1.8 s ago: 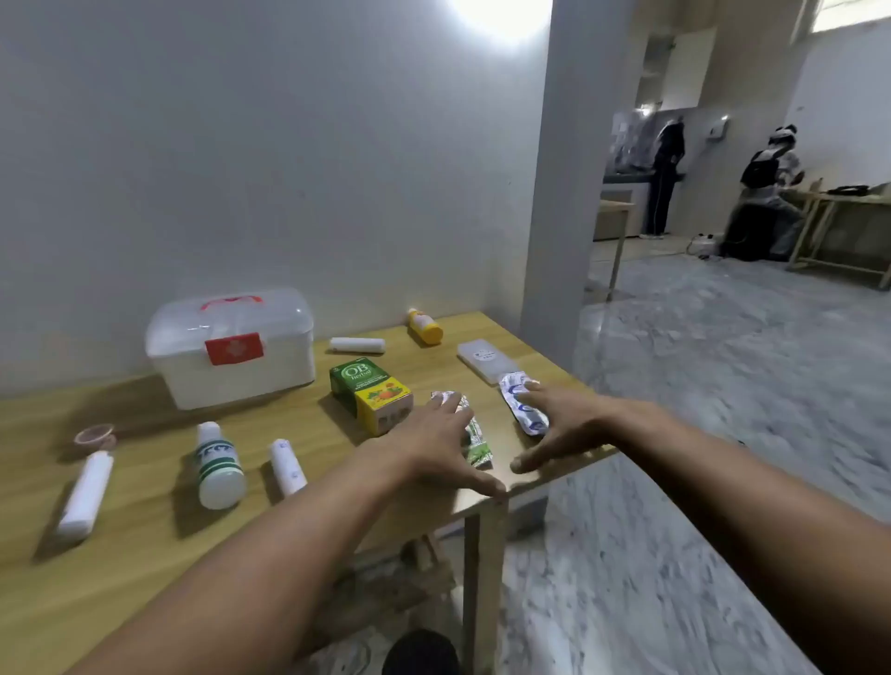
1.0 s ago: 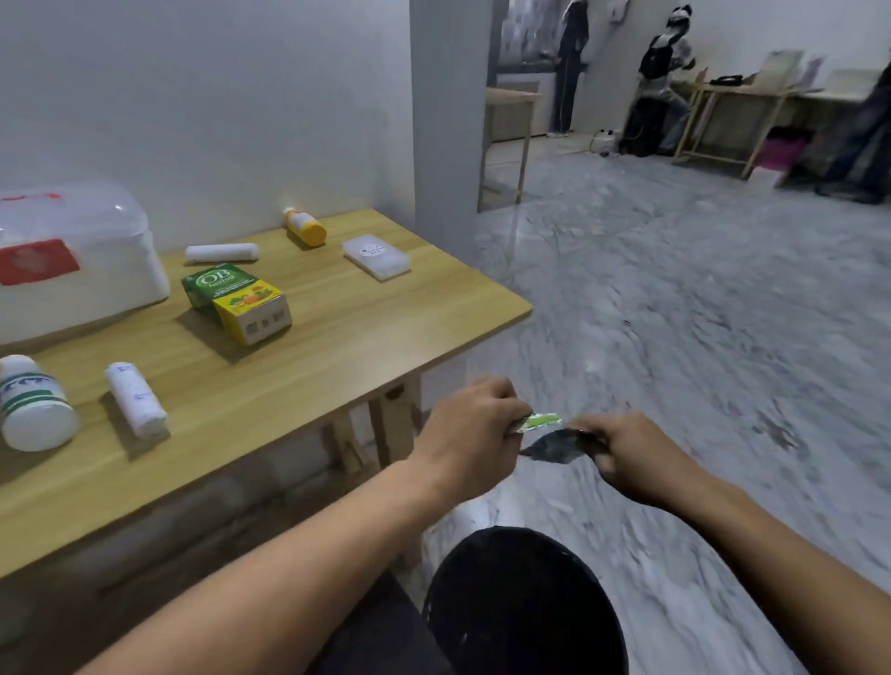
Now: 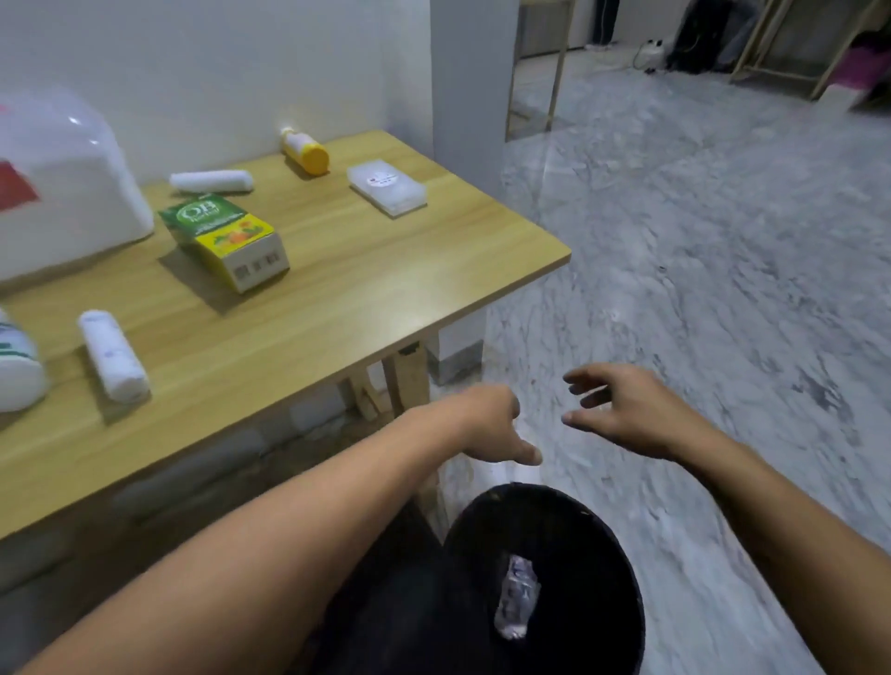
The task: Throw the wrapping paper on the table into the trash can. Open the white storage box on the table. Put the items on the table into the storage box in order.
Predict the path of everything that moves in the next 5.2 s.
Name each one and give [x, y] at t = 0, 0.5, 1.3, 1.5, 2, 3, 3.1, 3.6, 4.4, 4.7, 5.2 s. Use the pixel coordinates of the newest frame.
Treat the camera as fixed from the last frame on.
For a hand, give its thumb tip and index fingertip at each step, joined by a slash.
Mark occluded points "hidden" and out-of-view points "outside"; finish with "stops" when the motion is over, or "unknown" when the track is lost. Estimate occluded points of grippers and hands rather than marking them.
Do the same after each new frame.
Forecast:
white storage box with clear lid and red latch: [58, 188] [58, 188] [57, 203] [58, 202] [31, 217] outside outside outside outside stops
green and yellow medicine carton: [224, 241] [224, 241] [224, 241] [224, 241] [224, 241] [224, 241] [224, 241] [224, 241] [224, 241] [205, 239] [25, 97]
left hand: [544, 453]/[513, 415] [293, 263]/[274, 248] outside outside outside outside outside outside outside outside outside
right hand: [558, 417]/[562, 378] [326, 203]/[313, 158] [17, 205]/outside [42, 200]/outside [29, 228]/outside outside outside outside [10, 64]/[33, 51] [188, 264]/[237, 220] [60, 84]/[62, 68]

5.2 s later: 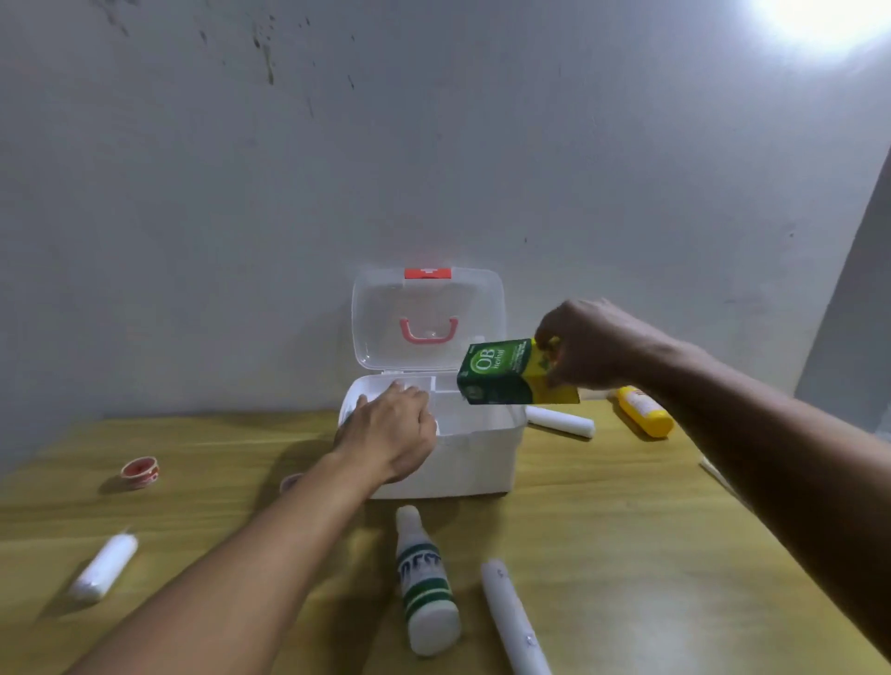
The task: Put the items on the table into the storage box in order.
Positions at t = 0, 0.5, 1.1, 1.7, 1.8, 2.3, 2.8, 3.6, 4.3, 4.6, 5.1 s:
green and yellow medicine carton: [515, 373] [449, 415] [458, 424] [458, 424] [458, 424] [458, 424] [458, 424] [458, 424] [458, 424] [458, 424] hidden
flat translucent plastic case: [716, 476] [716, 476] [743, 479] [765, 481] [764, 479] [546, 381] [452, 411] [459, 405] [459, 405] [459, 405] hidden
yellow bottle with white cap: [643, 411] [643, 411] [643, 411] [643, 411] [643, 411] [643, 411] [642, 410] [640, 408] [603, 359] [505, 358] [451, 417]
left hand: [423, 406]/[420, 418] [412, 409]/[404, 425] [433, 390]/[424, 387] [548, 457]/[543, 441] [549, 459]/[542, 441] [427, 393]/[423, 406] [425, 405]/[406, 379] [549, 401]/[532, 376] [528, 377]/[526, 375] [422, 381]/[425, 391] [393, 411]/[375, 392]
right hand: [550, 374]/[547, 359] [464, 434]/[455, 406] [497, 378]/[499, 358] [763, 522]/[761, 482] [756, 513]/[752, 475] [560, 389]/[534, 367] [458, 433]/[452, 403] [624, 395]/[635, 392] [593, 366]/[606, 360] [501, 356]/[509, 337] [440, 421]/[451, 407]

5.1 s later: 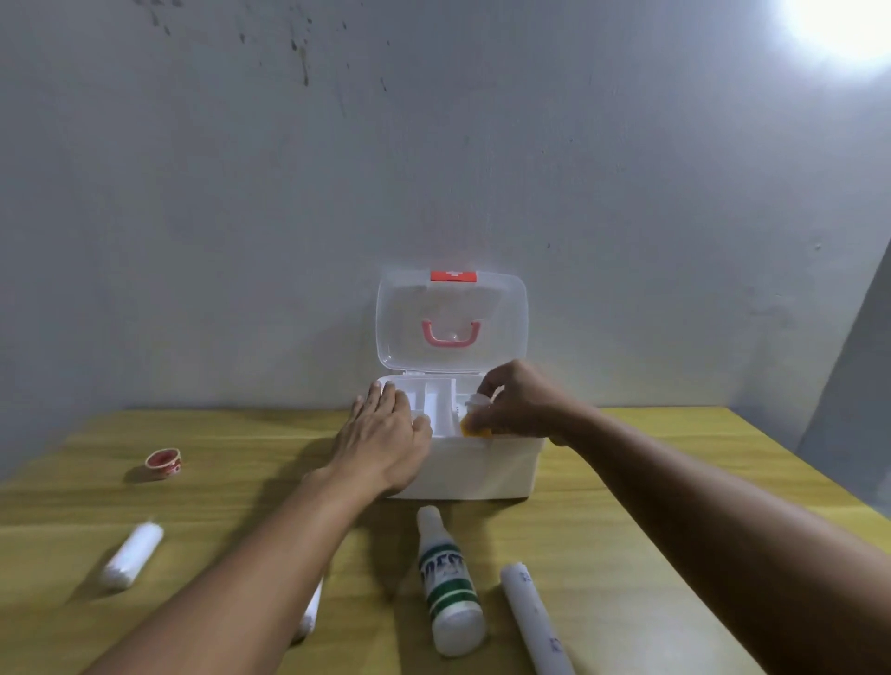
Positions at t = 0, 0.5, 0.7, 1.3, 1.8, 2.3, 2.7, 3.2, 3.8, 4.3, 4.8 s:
white bottle with green label: [448, 583] [448, 583] [448, 583] [448, 583] [443, 599] [535, 375] [513, 403] stops
white bandage roll: [580, 429] [580, 429] [567, 423] [566, 515] [578, 518] [578, 518] [578, 518] [578, 518] [587, 648] [565, 380] [529, 382]
long white bandage roll with blue print: [535, 621] [535, 621] [535, 621] [535, 621] [535, 621] [535, 621] [535, 621] [535, 621] [541, 640] [543, 378] [508, 380]
left hand: [417, 412]/[398, 392] [437, 440]/[429, 413] [428, 459]/[432, 438] [398, 479]/[426, 446] [362, 471]/[407, 426] [441, 493]/[473, 432] [448, 510]/[468, 437] [455, 486]/[474, 416] [455, 487]/[469, 410] [444, 490]/[472, 417] [446, 493]/[474, 426]
right hand: [465, 423]/[475, 409] [558, 381]/[552, 378] [576, 435]/[575, 418] [558, 511]/[570, 508] [400, 561]/[446, 550] [521, 357]/[539, 317] [497, 412]/[501, 390] [556, 401]/[561, 386] [500, 579]/[505, 546] [537, 352]/[553, 315] [504, 354]/[525, 330]

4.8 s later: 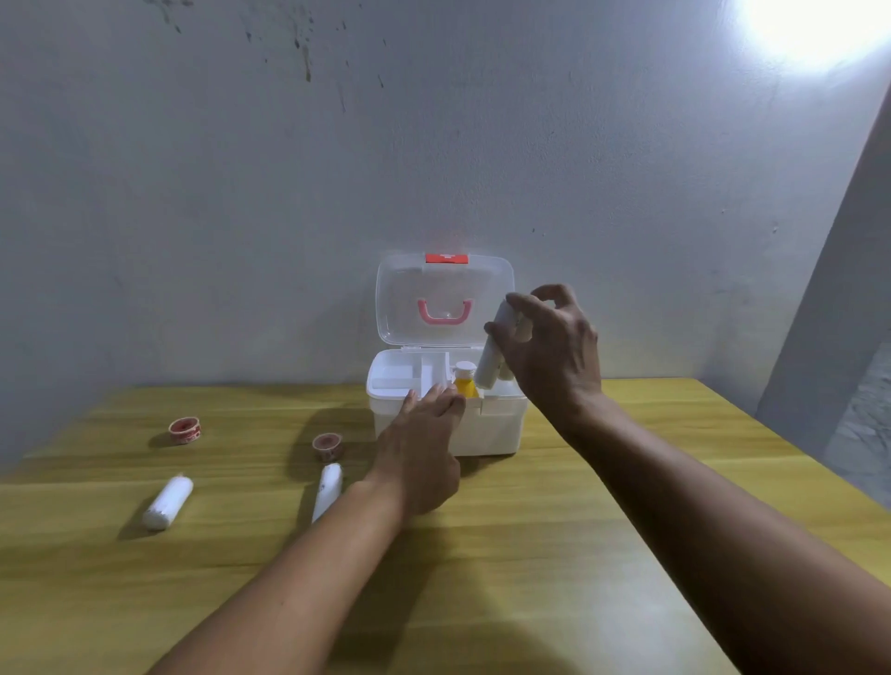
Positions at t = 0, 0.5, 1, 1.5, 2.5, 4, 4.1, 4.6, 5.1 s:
long white bandage roll: [327, 493] [327, 493] [327, 493] [327, 493] [223, 474] [433, 375] stops
red and white tape roll: [184, 429] [184, 429] [184, 429] [184, 429] [184, 429] [184, 429] [184, 429] [217, 433] [250, 436]
left hand: [443, 442]/[467, 387] [447, 440]/[469, 379] [453, 446]/[464, 375] [428, 437]/[434, 385] [213, 490]/[224, 489] [365, 362]/[381, 354] [333, 372]/[339, 357] [201, 432]/[194, 403] [256, 445]/[256, 429]
right hand: [492, 322]/[510, 302] [494, 337]/[516, 327] [500, 380]/[496, 381] [509, 415]/[486, 361] [485, 439]/[459, 379] [463, 437]/[439, 378] [434, 437]/[408, 373] [386, 449]/[362, 386] [389, 443]/[362, 385]

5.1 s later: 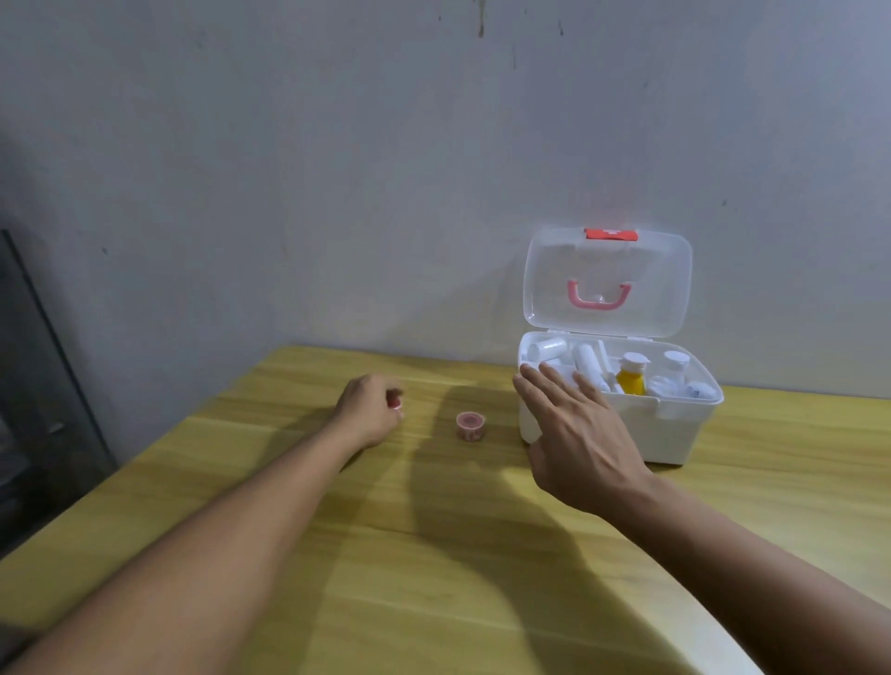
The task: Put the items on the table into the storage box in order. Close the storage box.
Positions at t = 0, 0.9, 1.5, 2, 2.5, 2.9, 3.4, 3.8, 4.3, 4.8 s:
white storage box with clear lid and red latch: [615, 370] [615, 370] [615, 370] [615, 370] [613, 369] [621, 373] [621, 388] [619, 389] [615, 385] [610, 365]
red and white tape roll: [395, 405] [530, 346] hidden hidden hidden [549, 366] hidden hidden hidden hidden
pink tape roll: [471, 425] [548, 345] [579, 373] stops
left hand: [402, 414]/[400, 398] [542, 361]/[556, 334] [572, 373]/[568, 371] [582, 346]/[543, 323] [606, 365]/[536, 330] [562, 308]/[496, 289] [600, 376]/[570, 332] [606, 409]/[570, 330] [582, 414]/[567, 344] [579, 386]/[566, 326]
right hand: [546, 434]/[519, 368] [667, 479]/[661, 395] [671, 472]/[667, 387] [649, 328]/[647, 279] [624, 243]/[629, 225] [659, 260]/[655, 259] [665, 415]/[651, 370] [641, 409]/[665, 335] [654, 414]/[662, 335] [645, 388]/[652, 320]

